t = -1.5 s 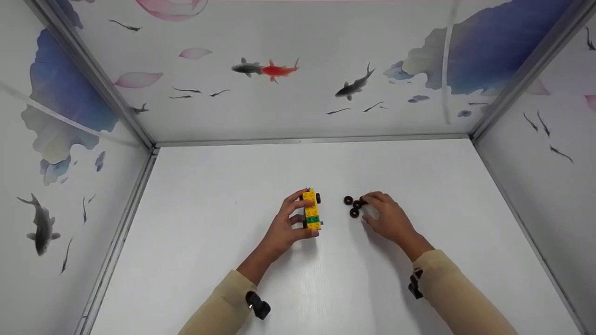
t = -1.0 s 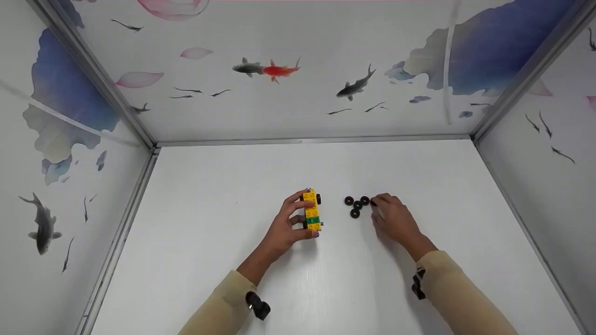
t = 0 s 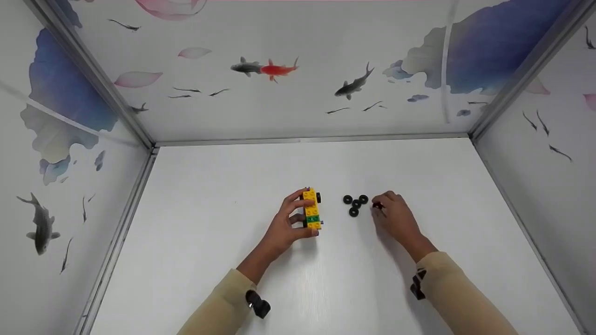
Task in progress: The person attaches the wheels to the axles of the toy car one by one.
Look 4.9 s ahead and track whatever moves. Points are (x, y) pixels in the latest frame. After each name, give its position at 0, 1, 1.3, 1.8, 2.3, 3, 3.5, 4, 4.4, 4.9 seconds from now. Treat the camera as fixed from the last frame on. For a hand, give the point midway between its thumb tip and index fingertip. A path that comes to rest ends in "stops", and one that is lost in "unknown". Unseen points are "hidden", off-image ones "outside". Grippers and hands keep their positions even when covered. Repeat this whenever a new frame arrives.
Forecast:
black toy wheel: (377, 205) (344, 203) (337, 208) (330, 215) (326, 220) stops
right hand: (377, 206) (346, 206) (338, 210) (331, 220) (328, 223) stops

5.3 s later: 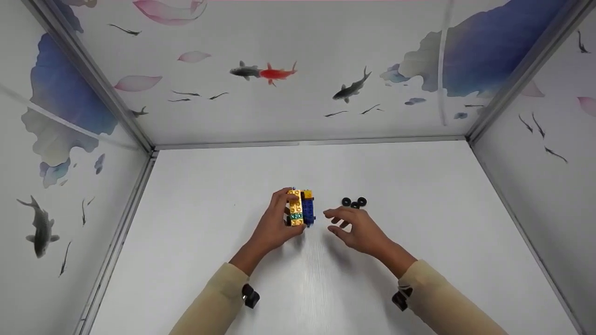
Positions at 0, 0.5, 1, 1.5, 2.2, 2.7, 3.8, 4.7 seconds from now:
yellow toy car with green stripe: (295, 208) (280, 209) (275, 209) stops
black toy wheel: (305, 222) (288, 219) (283, 217) (282, 217) (282, 217) hidden hidden hidden
left hand: (306, 213) (289, 209) (285, 208) (284, 207) (292, 206) (305, 206) (319, 209) (321, 208)
right hand: (329, 223) (335, 222) (336, 223) (338, 224) (340, 223) (345, 222) (352, 221) (353, 219)

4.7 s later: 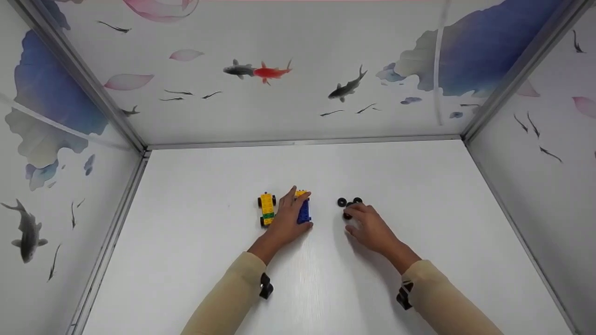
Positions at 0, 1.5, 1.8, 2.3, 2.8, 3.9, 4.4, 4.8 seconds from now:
black toy wheel: (346, 216) (350, 220) (351, 220) (350, 220) (351, 221) (350, 217) (339, 209) (333, 205)
right hand: (349, 219) (352, 224) (352, 224) (353, 224) (353, 225) (352, 220) (341, 211) (335, 208)

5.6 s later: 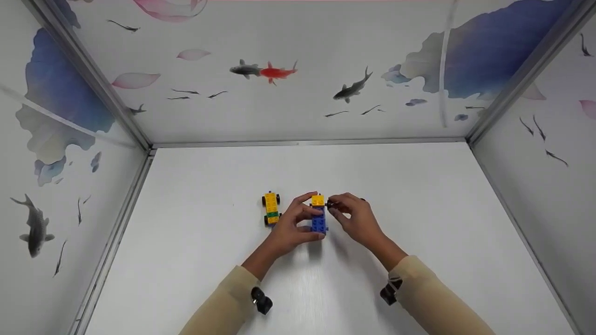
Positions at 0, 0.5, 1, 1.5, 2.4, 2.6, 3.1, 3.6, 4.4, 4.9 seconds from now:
right hand: (333, 206) (332, 208) (330, 210) (330, 210) (331, 210) (332, 209) (350, 205) (363, 205) (368, 213) (367, 209)

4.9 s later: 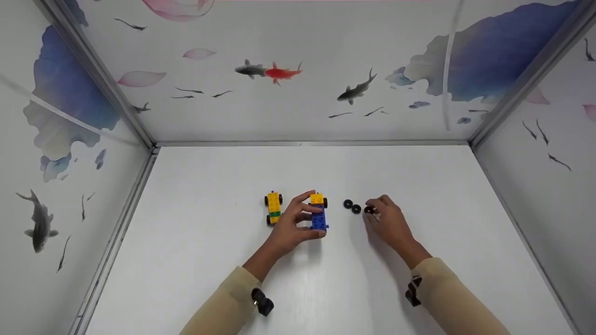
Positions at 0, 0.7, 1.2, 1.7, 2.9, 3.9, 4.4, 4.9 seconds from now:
black toy wheel: (369, 209) (355, 210) (344, 211) (334, 217) (331, 221) stops
right hand: (370, 210) (356, 212) (346, 215) (335, 221) (332, 225) stops

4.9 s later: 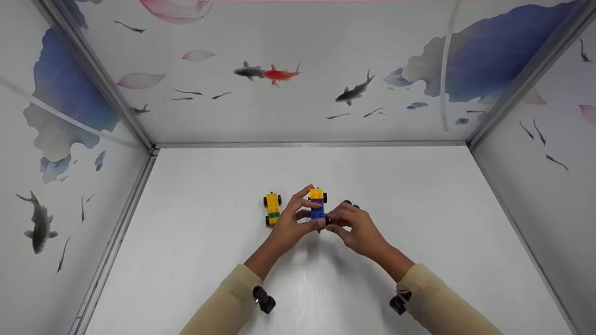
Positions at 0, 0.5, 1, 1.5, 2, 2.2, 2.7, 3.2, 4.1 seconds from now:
blue toy car with yellow end: (318, 207) (316, 206) (318, 209) (323, 211) (325, 209) (324, 210) (321, 213) (317, 221) (314, 224)
black toy wheel: (325, 197) (324, 197) (326, 197) hidden hidden hidden (333, 223) (318, 237) (305, 237)
black toy wheel: (328, 220) (327, 220) (327, 223) (331, 227) (326, 227) (319, 226) (307, 222) (304, 219) (303, 209)
left hand: (327, 214) (325, 212) (324, 211) (324, 209) (321, 206) (316, 203) (308, 197) (311, 196) (318, 197)
right hand: (329, 225) (328, 220) (331, 199) (324, 191) (329, 193) (330, 194) (329, 209) (323, 225) (317, 233)

